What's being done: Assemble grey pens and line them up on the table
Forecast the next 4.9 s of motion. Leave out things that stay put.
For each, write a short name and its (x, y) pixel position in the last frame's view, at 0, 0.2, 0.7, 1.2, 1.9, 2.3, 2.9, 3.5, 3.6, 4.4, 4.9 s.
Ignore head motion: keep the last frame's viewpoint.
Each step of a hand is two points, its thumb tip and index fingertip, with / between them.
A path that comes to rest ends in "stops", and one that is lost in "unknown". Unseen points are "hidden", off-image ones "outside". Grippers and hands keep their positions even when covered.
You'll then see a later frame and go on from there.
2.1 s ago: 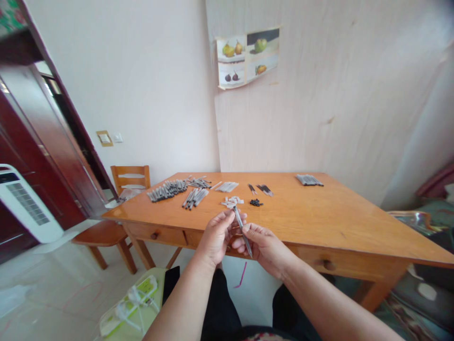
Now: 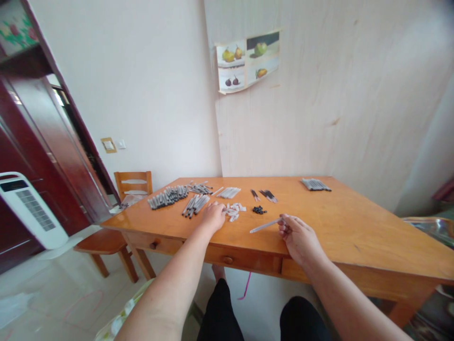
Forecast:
grey pen: (267, 224) (267, 225) (268, 225) (266, 220) (261, 218) (261, 218) (260, 219) stops
translucent pen cap: hidden (224, 212) (221, 213) (233, 211) (238, 218) stops
left hand: (223, 213)/(225, 212) (223, 214)/(224, 213) (221, 215)/(223, 216) (235, 212)/(232, 212) (241, 215)/(239, 218) stops

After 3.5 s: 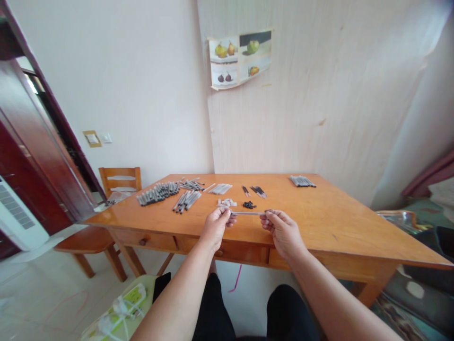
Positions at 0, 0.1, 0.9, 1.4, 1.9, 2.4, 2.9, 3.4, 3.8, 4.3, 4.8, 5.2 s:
grey pen: (248, 213) (247, 214) (247, 213) (246, 213) (246, 213) (246, 213) (244, 212) (239, 213) (243, 211) (262, 198) (284, 185) (295, 176)
translucent pen cap: (230, 213) (230, 213) (230, 213) (230, 212) (230, 212) (229, 212) (227, 209) (224, 208) (231, 202) (251, 189) (275, 177) (289, 170)
left hand: (232, 210)/(231, 214) (232, 210)/(231, 214) (232, 209)/(231, 214) (232, 209)/(231, 214) (232, 209)/(231, 212) (231, 209)/(231, 211) (228, 210)/(228, 207) (226, 208)/(224, 207) (230, 200)/(229, 200) (239, 185)/(237, 183) (229, 180)/(229, 177) (222, 181)/(221, 180)
right hand: (267, 213)/(267, 215) (267, 213)/(267, 215) (266, 213)/(266, 215) (266, 212)/(265, 215) (266, 213)/(266, 215) (265, 213)/(265, 215) (262, 214)/(261, 217) (257, 219)/(255, 219) (257, 222)/(255, 225) (275, 209)/(273, 214) (295, 196)/(294, 200) (303, 186)/(302, 191)

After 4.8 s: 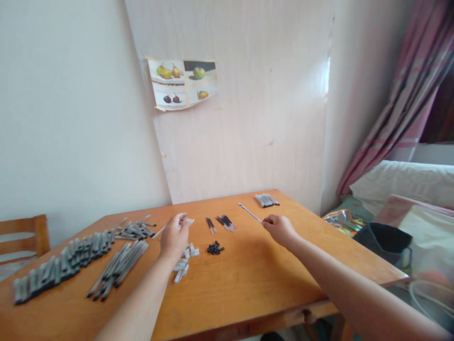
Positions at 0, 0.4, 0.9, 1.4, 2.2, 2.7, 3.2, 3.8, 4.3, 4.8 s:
grey pen: (252, 214) (261, 200) (271, 197) (266, 197) (268, 199) (268, 199) (268, 198) (268, 198) hidden hidden
translucent pen cap: (241, 206) (254, 194) (265, 191) (260, 193) hidden hidden hidden hidden hidden hidden
left hand: (187, 221)/(187, 216) (178, 223)/(177, 221) (181, 223)/(181, 221) (185, 224)/(186, 222) (187, 224)/(186, 223) (185, 224)/(185, 223) (185, 225)/(185, 223) (185, 225)/(185, 223) (173, 221)/(172, 220) (178, 233)/(180, 233)
right hand: (265, 225)/(265, 230) (271, 210)/(271, 215) (276, 205)/(277, 208) (271, 205)/(272, 206) (269, 205)/(270, 207) (271, 202)/(271, 207) (269, 206)/(271, 208) (268, 205)/(270, 208) (267, 199)/(268, 203) (246, 198)/(249, 201)

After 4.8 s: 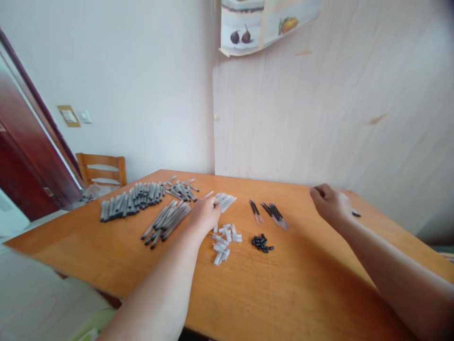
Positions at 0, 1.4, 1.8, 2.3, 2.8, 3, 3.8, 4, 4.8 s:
grey pen barrel: hidden hidden hidden (230, 208) (233, 191) (225, 192) (216, 200) (216, 200) (218, 204)
left hand: (219, 206)/(221, 205) (221, 214)/(224, 214) (218, 206)/(221, 208) (219, 204)/(222, 205) (220, 196)/(221, 193) (227, 195)/(230, 197) (217, 187)/(218, 191) (218, 188)/(218, 192) (223, 191)/(221, 196)
right hand: (312, 191)/(313, 196) (240, 208)/(233, 204) (239, 208)/(236, 209) (242, 210)/(237, 211) (237, 198)/(237, 199) (230, 202)/(230, 203) (275, 208)/(274, 209) (284, 215)/(283, 215) (283, 220)/(287, 225)

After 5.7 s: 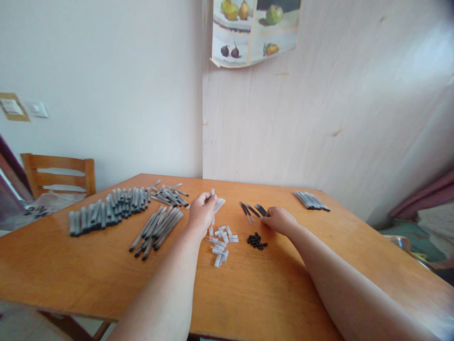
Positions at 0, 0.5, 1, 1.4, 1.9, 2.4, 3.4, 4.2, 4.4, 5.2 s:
grey pen barrel: (214, 207) (214, 207) (217, 200) (220, 205) (222, 209) (229, 213) (231, 217) stops
black ink refill: (256, 213) (260, 202) (257, 190) (253, 192) (251, 197) (247, 203) (242, 209) hidden hidden hidden
left hand: (218, 194)/(216, 201) (219, 193)/(217, 199) (225, 195)/(224, 194) (229, 204)/(232, 201) (230, 207)/(235, 203) (239, 211)/(240, 217) stops
right hand: (263, 219)/(268, 223) (265, 209)/(269, 215) (266, 194)/(266, 193) (269, 187)/(267, 190) (265, 190)/(263, 195) (256, 194)/(261, 196) (247, 206)/(246, 209) (260, 222)/(261, 222) (270, 241)/(269, 238) (264, 232)/(261, 230)

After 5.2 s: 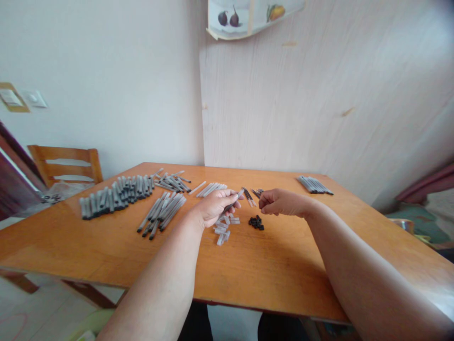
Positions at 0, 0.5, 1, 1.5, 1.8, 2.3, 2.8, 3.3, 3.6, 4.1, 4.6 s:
grey pen barrel: (231, 204) (232, 204) (232, 204) (232, 205) (233, 205) (233, 206) (236, 204) (234, 203) (231, 191) stops
small black pen plug: (260, 203) (249, 189) (248, 190) (246, 192) (245, 193) (245, 195) (246, 199) (240, 184) (227, 177) hidden hidden
left hand: (240, 197)/(242, 200) (241, 198)/(242, 201) (242, 198)/(242, 203) (244, 199)/(243, 204) (244, 199)/(243, 205) (245, 201)/(244, 206) (248, 202)/(245, 208) (241, 192)/(242, 194) (234, 186)/(232, 186) (224, 179)/(221, 184) (220, 178)/(219, 179)
right hand: (264, 214)/(261, 212) (252, 190)/(253, 189) (250, 191)/(250, 192) (249, 192)/(249, 193) (248, 194)/(248, 195) (247, 195)/(249, 198) (243, 191)/(253, 203) (250, 180)/(252, 201) (229, 202)/(239, 210) (230, 205)/(238, 211) (234, 194)/(234, 209)

